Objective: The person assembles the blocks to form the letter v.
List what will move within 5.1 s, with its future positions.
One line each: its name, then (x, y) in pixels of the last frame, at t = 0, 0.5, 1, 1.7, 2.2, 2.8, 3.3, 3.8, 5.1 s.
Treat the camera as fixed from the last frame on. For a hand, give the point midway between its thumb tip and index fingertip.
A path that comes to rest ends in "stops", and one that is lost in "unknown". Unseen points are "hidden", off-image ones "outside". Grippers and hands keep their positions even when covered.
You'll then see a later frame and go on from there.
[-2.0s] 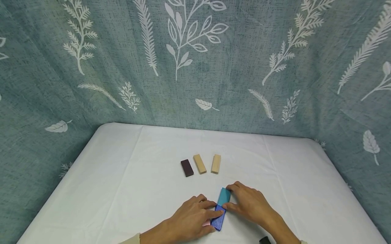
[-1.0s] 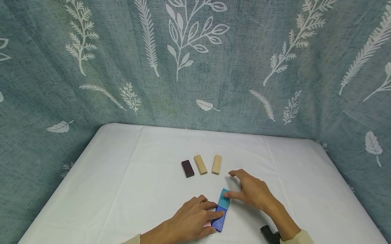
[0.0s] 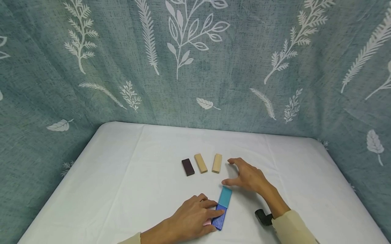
pale wooden block: (217, 163) (217, 163) (217, 163) (217, 163) (217, 163) (217, 163) (217, 163) (219, 162) (225, 167)
right hand: (229, 169) (227, 166) (225, 164) (223, 160) (222, 161) (221, 160) (220, 161) (222, 161) (227, 165)

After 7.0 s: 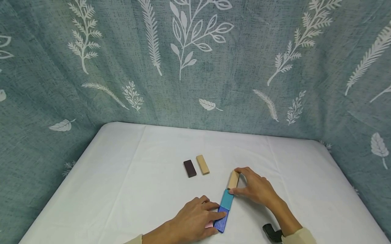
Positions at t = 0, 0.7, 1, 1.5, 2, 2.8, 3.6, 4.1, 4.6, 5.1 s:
left hand: (226, 218) (226, 218) (226, 218) (226, 218) (226, 218) (226, 218) (225, 219) (225, 216) (217, 210) (204, 192)
right hand: (235, 178) (235, 179) (236, 178) (236, 178) (234, 177) (234, 177) (235, 176) (237, 185) (230, 194) (223, 201)

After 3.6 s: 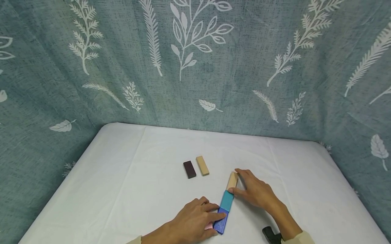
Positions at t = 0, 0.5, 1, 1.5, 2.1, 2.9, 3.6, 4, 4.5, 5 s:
left hand: (225, 219) (225, 217) (217, 211) (203, 192) (197, 180) (194, 171) (193, 166) stops
right hand: (235, 177) (236, 186) (230, 195) (223, 202) stops

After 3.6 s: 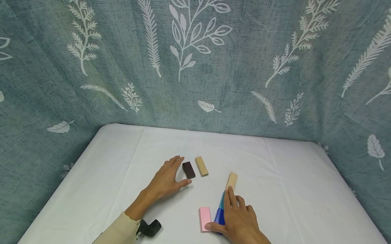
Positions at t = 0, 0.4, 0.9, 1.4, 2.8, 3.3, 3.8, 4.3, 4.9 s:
dark brown block: (189, 170) (189, 170) (189, 170) (188, 170) (190, 172) (194, 176) (196, 181) (198, 187) (201, 193)
left hand: (192, 167) (192, 166) (194, 166) (194, 166) (196, 170) (200, 174) (203, 179) (205, 185) (207, 191)

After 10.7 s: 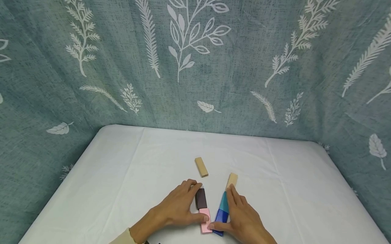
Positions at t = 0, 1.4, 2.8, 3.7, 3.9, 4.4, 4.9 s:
left hand: (210, 197) (204, 173) (205, 162) (207, 162) (207, 162) stops

